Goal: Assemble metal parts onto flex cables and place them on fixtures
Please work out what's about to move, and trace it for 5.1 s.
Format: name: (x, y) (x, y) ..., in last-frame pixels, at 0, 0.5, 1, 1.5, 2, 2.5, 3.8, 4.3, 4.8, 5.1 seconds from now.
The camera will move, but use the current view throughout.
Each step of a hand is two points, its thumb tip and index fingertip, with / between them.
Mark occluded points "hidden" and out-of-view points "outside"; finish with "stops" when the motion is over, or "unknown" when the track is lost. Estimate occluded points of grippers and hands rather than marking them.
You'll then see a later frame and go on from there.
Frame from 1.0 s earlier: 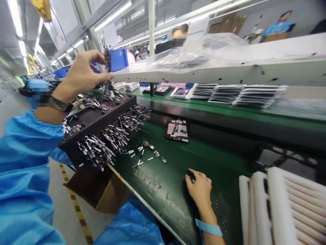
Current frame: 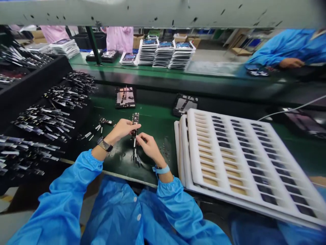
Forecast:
bunch of black-and-white flex cables: (135, 136) (138, 132) (137, 129) (138, 130) (139, 132) (140, 132) (139, 132) (140, 133) (138, 137) (137, 136)
left hand: (143, 125)/(135, 131) (141, 125)/(139, 129) (139, 125)/(138, 131) (139, 127)/(139, 131) (141, 129)/(140, 133) (141, 128)/(140, 133) (140, 127)/(139, 132) (141, 128)/(141, 133) (141, 130)/(137, 136) (140, 128)/(138, 134)
right hand: (136, 136)/(138, 143) (140, 131)/(140, 139) (140, 129)/(141, 139) (140, 130)/(141, 140) (141, 130)/(142, 140) (142, 129)/(142, 139) (141, 130)/(141, 139) (142, 129)/(143, 139) (140, 129)/(142, 139) (139, 129)/(141, 139)

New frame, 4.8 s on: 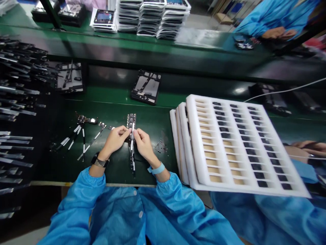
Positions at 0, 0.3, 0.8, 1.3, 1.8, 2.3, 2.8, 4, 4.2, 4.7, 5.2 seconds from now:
left hand: (134, 130)/(129, 136) (133, 128)/(130, 133) (134, 128)/(130, 133) (134, 128)/(130, 133) (134, 128)/(131, 133) (132, 126)/(129, 132) (135, 127)/(130, 134) (133, 128)/(130, 134) (134, 127)/(132, 130) (132, 123)/(129, 125) (130, 121)/(130, 124)
right hand: (133, 130)/(136, 139) (132, 131)/(135, 140) (134, 133)/(134, 140) (135, 131)/(136, 139) (135, 132)/(135, 140) (132, 135)/(134, 142) (135, 129)/(136, 137) (135, 128)/(136, 135) (136, 128)/(137, 135) (133, 126)/(135, 133) (132, 125)/(135, 132)

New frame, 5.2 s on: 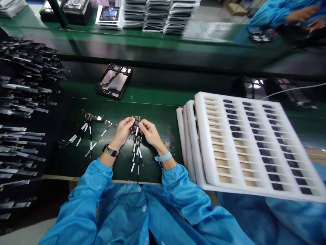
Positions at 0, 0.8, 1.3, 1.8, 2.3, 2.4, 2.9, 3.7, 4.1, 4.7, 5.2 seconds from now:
bunch of black-and-white flex cables: (137, 140) (139, 138) (139, 138) (141, 138) (135, 140) (135, 140) (134, 141) (128, 147) (129, 149) stops
left hand: (136, 119)/(135, 122) (143, 118)/(140, 123) (143, 117)/(141, 123) (137, 116)/(139, 119) (142, 117)/(139, 123) (142, 117)/(139, 123) (143, 117)/(139, 122) (137, 135)/(138, 131) (140, 142)/(144, 137) (138, 141)/(141, 138) (139, 141)/(140, 136)
right hand: (139, 123)/(141, 130) (145, 119)/(146, 127) (145, 117)/(147, 126) (163, 111)/(159, 120) (143, 120)/(144, 127) (143, 121)/(144, 128) (145, 120)/(145, 128) (147, 122)/(148, 128) (148, 123)/(151, 129) (150, 124)/(153, 130) (147, 127)/(148, 130)

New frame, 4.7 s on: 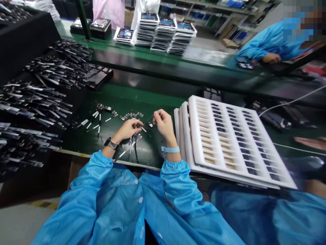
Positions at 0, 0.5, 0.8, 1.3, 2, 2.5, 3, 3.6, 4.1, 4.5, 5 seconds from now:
single flex cable with small circuit board: hidden hidden hidden hidden hidden hidden (134, 110) (133, 99) (141, 107) (141, 105) (126, 97)
small metal part: hidden hidden hidden hidden hidden hidden (149, 123) (156, 120) (144, 119) (145, 119) (152, 122)
left hand: (141, 130)/(143, 127) (142, 129)/(143, 126) (142, 127)/(142, 125) (144, 126)/(143, 126) (144, 124)/(144, 126) (141, 121)/(140, 122) (137, 101)/(135, 100) (129, 96)/(125, 96) (138, 105)/(135, 102) (140, 107)/(136, 102) (125, 98)/(121, 95)
right hand: (153, 111)/(154, 118) (151, 111)/(151, 117) (151, 109)/(150, 114) (157, 108)/(155, 113) (139, 183)/(141, 170) (96, 160)/(89, 159) (153, 123)/(156, 121) (156, 117)/(157, 115) (146, 116)/(146, 115) (147, 117)/(146, 117) (154, 115)/(153, 116)

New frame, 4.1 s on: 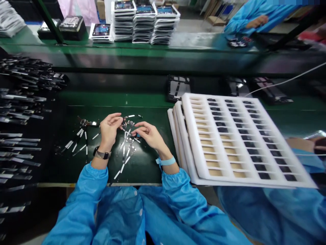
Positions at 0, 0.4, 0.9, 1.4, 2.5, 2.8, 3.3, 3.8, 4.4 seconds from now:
single flex cable with small circuit board: (127, 120) (127, 118) (108, 113) (127, 134) (131, 139) stops
small metal part: (134, 133) (135, 132) (144, 134) (139, 135) (135, 138) stops
left hand: (124, 119)/(120, 115) (126, 121)/(121, 115) (107, 115)/(102, 112) (127, 132)/(127, 127) (133, 135)/(133, 133) (133, 136)/(133, 133) (135, 137)/(134, 135) stops
right hand: (135, 130)/(136, 127) (136, 130)/(136, 130) (144, 126)/(144, 127) (137, 132)/(138, 134) (133, 137)/(135, 139) (135, 136)/(136, 139) (133, 138)/(135, 139) (131, 138)/(134, 140) (131, 139)/(134, 140)

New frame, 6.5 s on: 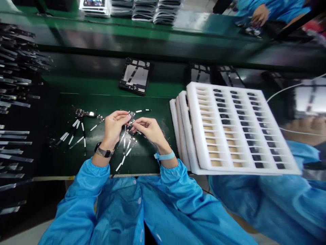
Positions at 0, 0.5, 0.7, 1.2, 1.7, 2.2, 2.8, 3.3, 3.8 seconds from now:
single flex cable with small circuit board: (133, 115) (134, 114) (134, 114) (134, 114) (135, 115) (116, 70) (107, 73) stops
small flat black part: hidden hidden hidden hidden hidden hidden (225, 119) (225, 119) (234, 117)
left hand: (132, 116)/(128, 115) (134, 117)/(130, 114) (134, 116)/(130, 114) (134, 117)/(131, 115) (135, 119)/(131, 117) (114, 71)/(117, 71) (117, 88)/(117, 87) (127, 124)/(132, 121) (129, 114)/(131, 112)
right hand: (132, 124)/(132, 126) (134, 122)/(134, 125) (134, 122)/(134, 125) (135, 122)/(135, 124) (136, 122)/(135, 124) (182, 149)/(175, 146) (232, 118)/(224, 116) (224, 124)/(223, 118) (234, 123)/(236, 115)

